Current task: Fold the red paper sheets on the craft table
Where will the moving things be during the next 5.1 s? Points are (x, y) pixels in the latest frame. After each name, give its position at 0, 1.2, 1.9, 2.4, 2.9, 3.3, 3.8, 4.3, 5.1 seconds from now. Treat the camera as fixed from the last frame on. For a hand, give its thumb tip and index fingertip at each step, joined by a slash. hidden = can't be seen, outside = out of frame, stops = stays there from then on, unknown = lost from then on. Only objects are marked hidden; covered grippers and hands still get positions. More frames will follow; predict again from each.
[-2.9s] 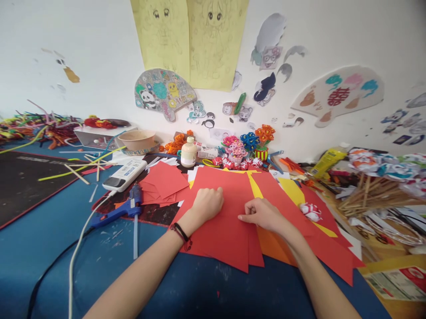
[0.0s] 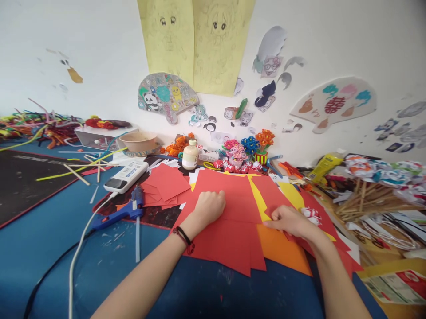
creased red paper sheet: (228, 198) (226, 196) (228, 196) (223, 193) (224, 194) (220, 197) (225, 197) (226, 196) (218, 178)
left hand: (223, 199)/(219, 201) (222, 199)/(219, 200) (222, 199)/(219, 201) (228, 221)/(224, 227) (223, 224)/(222, 224) (198, 218)/(195, 223) (216, 204)/(213, 196) (223, 208)/(217, 193) (198, 172)/(195, 172)
right hand: (261, 219)/(279, 224) (230, 223)/(246, 227) (254, 203)/(260, 214) (235, 196)/(237, 202) (235, 197)/(236, 203) (236, 198)/(235, 204) (245, 194)/(239, 193) (264, 194)/(260, 190) (258, 203)/(252, 177)

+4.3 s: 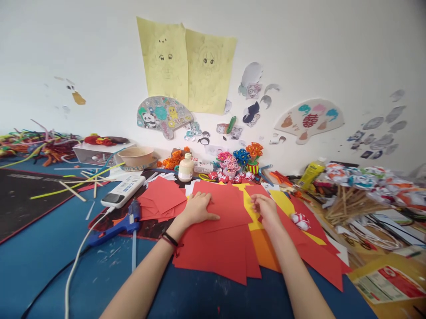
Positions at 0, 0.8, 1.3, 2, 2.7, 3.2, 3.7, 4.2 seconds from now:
creased red paper sheet: (221, 206) (212, 189) (217, 200) (217, 214) (209, 215) (213, 215) (219, 224) (218, 222)
left hand: (218, 218)/(213, 203) (193, 183)/(191, 183) (202, 190)/(201, 191) (196, 193)/(195, 190) (200, 203)/(206, 200) (215, 203)/(217, 203) (223, 219)/(225, 207) (213, 209)/(206, 207)
right hand: (256, 202)/(252, 198) (251, 211)/(244, 186) (236, 209)/(244, 181) unknown

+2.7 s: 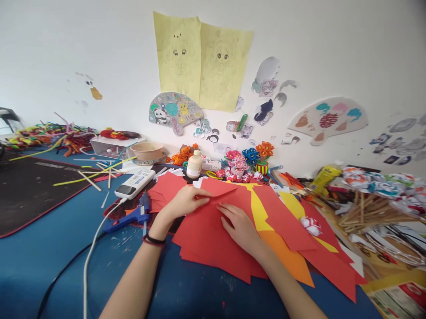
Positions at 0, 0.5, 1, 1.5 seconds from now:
creased red paper sheet: (216, 213) (220, 213) (225, 222) (224, 220)
left hand: (208, 200)/(214, 197) (223, 201)/(225, 202) (229, 217)/(232, 206) (220, 207)/(212, 204)
right hand: (225, 218)/(217, 207) (232, 217)/(223, 214) (233, 210)/(227, 199) (233, 210)/(226, 200)

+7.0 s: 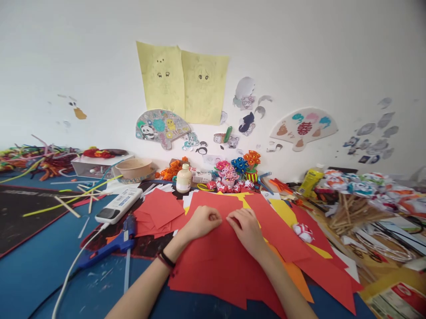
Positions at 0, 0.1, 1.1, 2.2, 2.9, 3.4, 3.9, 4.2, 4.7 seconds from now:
creased red paper sheet: (223, 237) (223, 241) (231, 234) (231, 256) (218, 247) (213, 236) (219, 215) (228, 219) (216, 216)
left hand: (220, 221)/(221, 224) (221, 223)/(223, 226) (194, 205)/(195, 209) (221, 223)/(220, 229) (203, 207)/(204, 210) (194, 201)/(195, 205) (197, 198)/(197, 199) (213, 231)/(221, 201) (200, 200)/(205, 201)
right hand: (228, 217)/(229, 222) (226, 221)/(227, 226) (241, 214)/(239, 219) (228, 229)/(232, 236) (240, 231)/(241, 236) (251, 224)/(252, 228) (238, 227)/(238, 228) (241, 221)/(235, 217) (249, 220)/(249, 213)

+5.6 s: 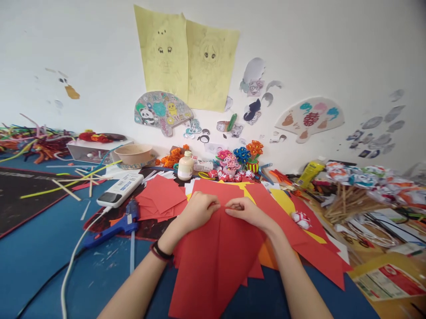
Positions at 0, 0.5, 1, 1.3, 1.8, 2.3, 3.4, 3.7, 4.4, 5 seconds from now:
creased red paper sheet: (218, 253) (217, 251) (220, 253) (223, 255) (221, 245) (218, 226) (216, 223) (216, 223) (214, 219) (212, 220)
left hand: (220, 205)/(218, 211) (228, 204)/(225, 211) (229, 206)/(226, 213) (232, 203)/(229, 211) (221, 194)/(218, 200) (207, 195)/(200, 197) (201, 199)/(198, 206) (203, 199)/(200, 207) (199, 205)/(195, 214) (198, 210)/(190, 218)
right hand: (226, 210)/(225, 213) (230, 207)/(229, 212) (230, 208)/(230, 215) (231, 207)/(232, 213) (232, 199)/(231, 205) (228, 194)/(228, 199) (228, 199)/(224, 190) (235, 197)/(229, 193) (225, 204)/(223, 193) (221, 208)/(219, 197)

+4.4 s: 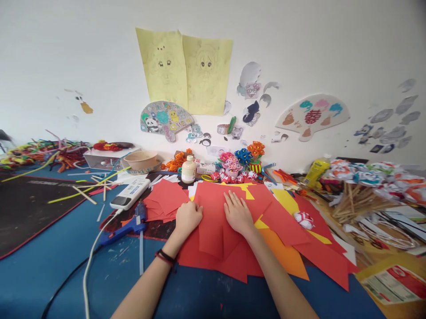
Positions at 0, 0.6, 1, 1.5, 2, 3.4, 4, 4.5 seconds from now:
creased red paper sheet: (216, 220) (213, 220) (212, 219) (211, 219) (212, 219) (214, 221) (213, 221) (233, 199)
left hand: (201, 206)/(198, 215) (200, 211)/(193, 219) (196, 217)/(192, 226) (199, 223)/(192, 233) (198, 225)/(191, 236) (197, 246)/(185, 254) (194, 241)/(182, 254) (216, 210)/(212, 217)
right hand: (226, 205)/(225, 194) (222, 209)/(220, 199) (222, 210)/(220, 198) (221, 222)/(220, 207) (221, 228)/(220, 211) unknown

